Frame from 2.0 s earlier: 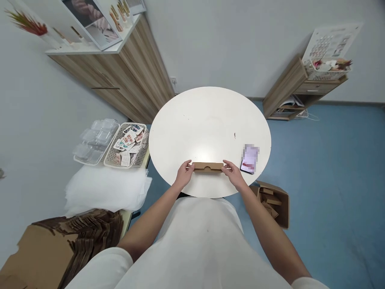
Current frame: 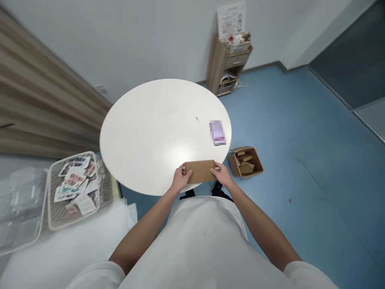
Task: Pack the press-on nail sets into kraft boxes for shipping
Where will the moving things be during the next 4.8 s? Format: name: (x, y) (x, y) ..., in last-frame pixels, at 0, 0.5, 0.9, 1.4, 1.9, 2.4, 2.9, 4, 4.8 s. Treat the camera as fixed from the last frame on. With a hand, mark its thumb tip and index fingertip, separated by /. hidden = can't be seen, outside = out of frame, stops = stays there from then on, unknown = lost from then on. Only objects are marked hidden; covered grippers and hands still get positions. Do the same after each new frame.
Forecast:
small kraft cardboard box: (200, 171) (232, 169) (251, 169) (241, 164) stops
left hand: (192, 171)/(187, 164) (255, 159)/(249, 153) (281, 158)/(274, 150) (236, 158)/(230, 151) (170, 184)/(167, 179) (151, 213)/(149, 211) (99, 254)/(98, 248) (71, 187)/(77, 188) (68, 197)/(64, 196)
right hand: (213, 170)/(213, 162) (269, 170)/(271, 166) (280, 169)/(284, 168) (251, 156)/(251, 151) (191, 166)/(190, 163) (161, 179)/(161, 178) (121, 212)/(123, 207) (79, 181)/(69, 176) (74, 188)/(71, 181)

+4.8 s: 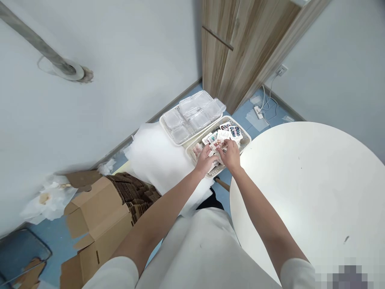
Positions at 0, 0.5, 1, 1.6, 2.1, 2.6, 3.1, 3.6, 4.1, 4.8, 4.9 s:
card of reddish-pink press-on nails: (218, 146) (227, 204) (279, 261) (314, 272) (311, 265) (302, 269) (271, 230) (242, 192) (243, 189) (247, 176) (247, 176)
left hand: (217, 156)/(209, 144) (227, 210)/(225, 188) (281, 252)/(278, 243) (310, 271)/(303, 267) (305, 277)/(298, 264) (291, 276)/(312, 257) (265, 239)/(275, 219) (237, 199)/(240, 185) (234, 204)/(239, 187) (235, 194)/(243, 177) (235, 194)/(242, 177)
right hand: (220, 149)/(223, 143) (230, 214)/(228, 210) (291, 287)/(284, 279) outside/(327, 272) outside/(323, 282) (320, 288)/(314, 268) (270, 244)/(282, 228) (241, 201)/(250, 190) (238, 204)/(248, 192) (237, 192)/(244, 182) (237, 192)/(244, 181)

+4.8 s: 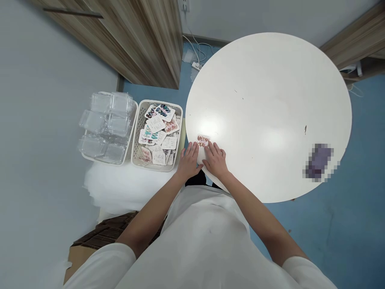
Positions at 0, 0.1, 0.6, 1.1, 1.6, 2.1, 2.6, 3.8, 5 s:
clear hinged plastic case: hidden hidden hidden hidden hidden (96, 141) (96, 141) (98, 146) (223, 207)
right hand: (205, 160)/(205, 148) (204, 160)/(205, 147) (205, 160)/(205, 146) (215, 169)/(215, 155) (226, 191)/(219, 178) (202, 205)/(193, 199) (161, 209)/(155, 200) (100, 158)/(98, 144) (238, 229)/(237, 211)

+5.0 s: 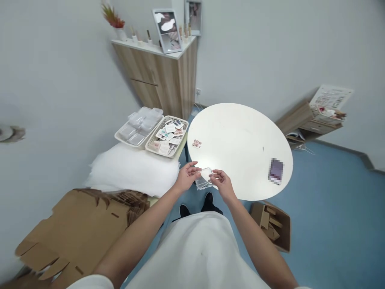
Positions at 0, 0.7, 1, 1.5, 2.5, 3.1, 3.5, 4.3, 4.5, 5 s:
clear hinged plastic case: (205, 178) (241, 169) (246, 171) (246, 169) (254, 173) (252, 171) (242, 173) (235, 171) (235, 171) (237, 165)
left hand: (201, 173)/(197, 163) (241, 169)/(236, 166) (249, 167)/(244, 164) (249, 162)/(242, 159) (256, 181)/(254, 163) (251, 176)/(244, 162) (241, 180)/(236, 171) (230, 178)/(227, 170) (230, 179)/(226, 172) (234, 174)/(229, 168)
right hand: (212, 177)/(213, 172) (250, 173)/(250, 169) (255, 170)/(253, 168) (256, 170)/(257, 171) (259, 182)/(259, 172) (261, 177)/(261, 170) (251, 163)/(244, 166) (243, 177)/(239, 175) (244, 178)/(241, 176) (244, 173)/(241, 170)

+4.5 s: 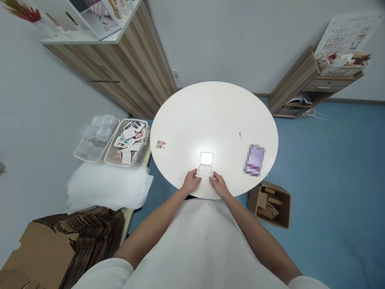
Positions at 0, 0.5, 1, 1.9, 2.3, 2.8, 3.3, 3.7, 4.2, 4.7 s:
card of reddish-pink press-on nails: (161, 144) (161, 144) (161, 144) (161, 145) (162, 147) (163, 148) (174, 157) (195, 168) (206, 165) (206, 165)
clear hinged plastic case: (206, 168) (207, 161) stops
left hand: (200, 178)/(197, 169) (202, 173)/(199, 165) (201, 173)/(199, 165) (155, 154)/(156, 147) (159, 151)/(160, 140) (158, 152)/(160, 142) (169, 161)/(173, 149) (189, 173)/(193, 160) (201, 172)/(203, 161) (201, 172)/(205, 159)
right hand: (211, 177)/(212, 172) (210, 172)/(210, 167) (210, 173)/(212, 166) (175, 159)/(179, 151) (165, 153)/(170, 142) (166, 154)/(169, 144) (175, 166)/(182, 150) (198, 175)/(201, 160) (210, 172)/(210, 159) (210, 171)/(210, 159)

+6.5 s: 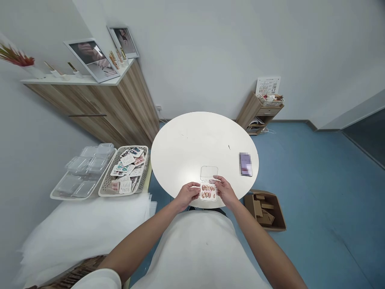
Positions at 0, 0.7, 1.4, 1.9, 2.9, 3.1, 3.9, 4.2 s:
card of reddish-pink press-on nails: (208, 191) (212, 186) (225, 181) (227, 178) (172, 166) (164, 163) (161, 160) (161, 160)
clear hinged plastic case: (209, 185) (212, 185) (226, 180) (228, 178) (171, 165) (164, 162) (160, 158) (160, 159)
left hand: (201, 189)/(200, 187) (205, 184)/(204, 183) (218, 180)/(216, 179) (226, 181)/(223, 180) (171, 171)/(166, 166) (163, 167)/(159, 164) (161, 163)/(156, 159) (161, 164)/(156, 159)
right hand: (216, 182)/(214, 177) (222, 181)/(218, 178) (234, 181)/(231, 177) (235, 178)/(231, 174) (176, 167)/(179, 164) (168, 165)/(172, 161) (163, 163)/(168, 157) (162, 165)/(168, 157)

